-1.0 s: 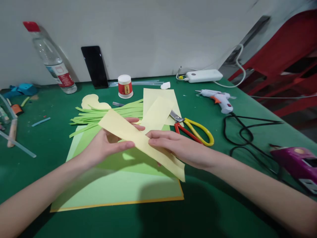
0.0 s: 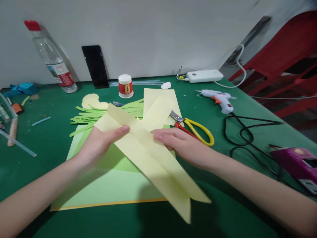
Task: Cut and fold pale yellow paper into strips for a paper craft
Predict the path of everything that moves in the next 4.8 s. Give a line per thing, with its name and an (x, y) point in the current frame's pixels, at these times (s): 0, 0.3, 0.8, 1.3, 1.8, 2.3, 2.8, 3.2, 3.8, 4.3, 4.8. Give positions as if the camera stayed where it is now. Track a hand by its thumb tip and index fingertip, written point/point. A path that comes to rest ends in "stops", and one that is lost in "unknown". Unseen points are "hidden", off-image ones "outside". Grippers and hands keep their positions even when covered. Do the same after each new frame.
pale yellow paper strip: (146, 153) (128, 130) (140, 116) (107, 141) (124, 145) (146, 162) (148, 136) (144, 151) (171, 148) (149, 163) (157, 153)
left hand: (128, 128)/(128, 120) (112, 111)/(108, 99) (106, 118)/(114, 107) (139, 155)/(149, 140) (139, 158)/(145, 144) (144, 166)/(147, 168) (128, 142)/(121, 151) (137, 153)/(130, 164) (125, 136)/(123, 145) (142, 159)/(146, 162) (130, 144)/(131, 148)
right hand: (149, 138)/(146, 150) (158, 149)/(155, 155) (168, 115)/(161, 113) (146, 153)/(141, 140) (150, 149)/(145, 139) (150, 162)/(149, 165) (185, 109)/(185, 111) (159, 138)/(153, 133) (166, 138)/(164, 148) (151, 157)/(149, 162) (159, 148)/(157, 157)

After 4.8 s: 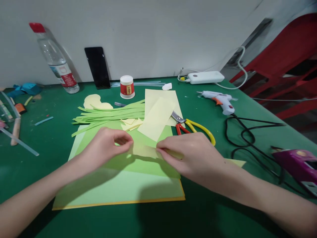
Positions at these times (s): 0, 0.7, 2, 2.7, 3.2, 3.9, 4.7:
pale yellow paper strip: (158, 153) (162, 159) (131, 127) (156, 150) (147, 122) (142, 144) (177, 154)
left hand: (132, 144)/(132, 148) (144, 158)/(141, 171) (115, 132)/(117, 137) (123, 158)/(128, 151) (106, 149)/(109, 144) (127, 148)/(136, 140) (107, 120)/(107, 123)
right hand: (161, 148)/(159, 157) (151, 153)/(146, 159) (186, 107)/(184, 108) (143, 145)/(140, 149) (188, 103)/(185, 106) (149, 145)/(151, 152) (176, 145)/(175, 155)

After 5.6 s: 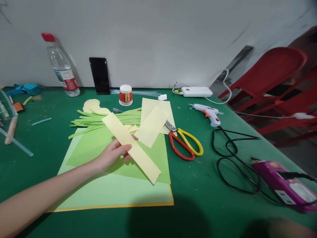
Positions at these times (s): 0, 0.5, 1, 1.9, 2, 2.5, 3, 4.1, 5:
pale yellow paper strip: (131, 147) (128, 145) (126, 145) (133, 147) (130, 143) (95, 106) (101, 110) (120, 120) (122, 129)
scissors with red and yellow handles: (182, 139) (182, 139) (182, 139) (201, 118) (208, 115) hidden (162, 155) (158, 162) (160, 170)
left hand: (133, 145)/(138, 140) (133, 146)/(136, 141) (136, 152)/(132, 143) (142, 149)/(139, 148) (139, 143)/(137, 143) (93, 98)/(101, 100) (88, 95)/(103, 99) (124, 131)/(127, 133) (125, 143)/(133, 144)

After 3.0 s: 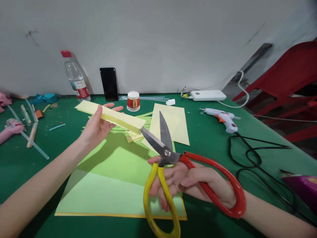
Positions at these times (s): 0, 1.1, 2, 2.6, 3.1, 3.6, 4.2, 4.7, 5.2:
pale yellow paper strip: (111, 116) (130, 126) (132, 136) (135, 141) (136, 140) (135, 141) (134, 141) (136, 142) (110, 108)
scissors with red and yellow handles: (176, 167) (172, 174) (175, 183) (174, 184) (174, 184) (175, 188) (174, 190) (173, 188) (180, 169)
left hand: (100, 102)/(114, 106) (134, 138)/(136, 139) (135, 150)/(144, 151) (142, 162)/(146, 166) (133, 141)/(136, 152) (132, 140)/(132, 153) (138, 154)/(145, 165) (136, 151)/(142, 159) (114, 113)/(112, 119)
right hand: (181, 186)/(147, 163) (171, 188)/(144, 170) (176, 192)/(156, 187) unknown

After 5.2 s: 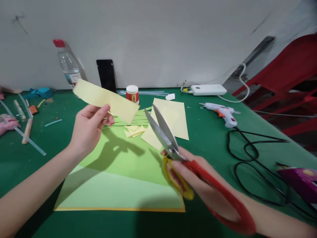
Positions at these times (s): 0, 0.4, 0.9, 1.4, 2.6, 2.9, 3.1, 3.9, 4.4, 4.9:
pale yellow paper strip: (107, 101) (116, 114) (140, 132) (125, 131) (134, 136) (130, 136) (142, 157) (142, 159) (144, 159) (152, 150)
scissors with red and yellow handles: (181, 164) (189, 137) (190, 141) stops
left hand: (110, 107)/(109, 113) (126, 123)/(127, 127) (136, 140)/(137, 137) (140, 153)/(144, 141) (135, 139)/(137, 124) (136, 140)/(136, 135) (145, 155)/(150, 148) (139, 138)/(140, 134) (132, 126)/(136, 128) (149, 152)/(142, 167)
right hand: (169, 161)/(165, 166) (182, 132)/(191, 136) (172, 138)/(166, 138) (149, 156)/(147, 156) (150, 157)/(155, 154) (149, 158)/(152, 158) (149, 153)/(148, 156) (143, 165)/(142, 151) (144, 162)/(139, 156) (154, 144)/(178, 155)

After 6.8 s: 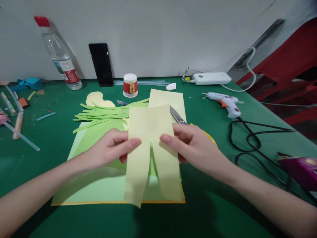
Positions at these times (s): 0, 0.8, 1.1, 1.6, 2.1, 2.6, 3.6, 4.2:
pale yellow paper strip: (149, 145) (142, 166) (132, 175) (136, 170) (137, 176) (115, 180) (124, 186) (120, 182)
pale yellow paper strip: hidden hidden (191, 130) (159, 124) hidden hidden hidden hidden
left hand: (140, 142)/(126, 159) (138, 139)/(126, 160) (136, 141)/(120, 162) (135, 129)/(146, 139) (134, 125)/(156, 143) (144, 145)/(151, 148) (141, 150)/(143, 153) (144, 148)/(148, 156)
right hand: (157, 137)/(171, 149) (161, 132)/(183, 151) (177, 115)/(186, 131) (161, 92)/(163, 93) (145, 132)/(147, 133) (143, 143)/(144, 140) (144, 155)/(149, 158) (143, 149)/(147, 149)

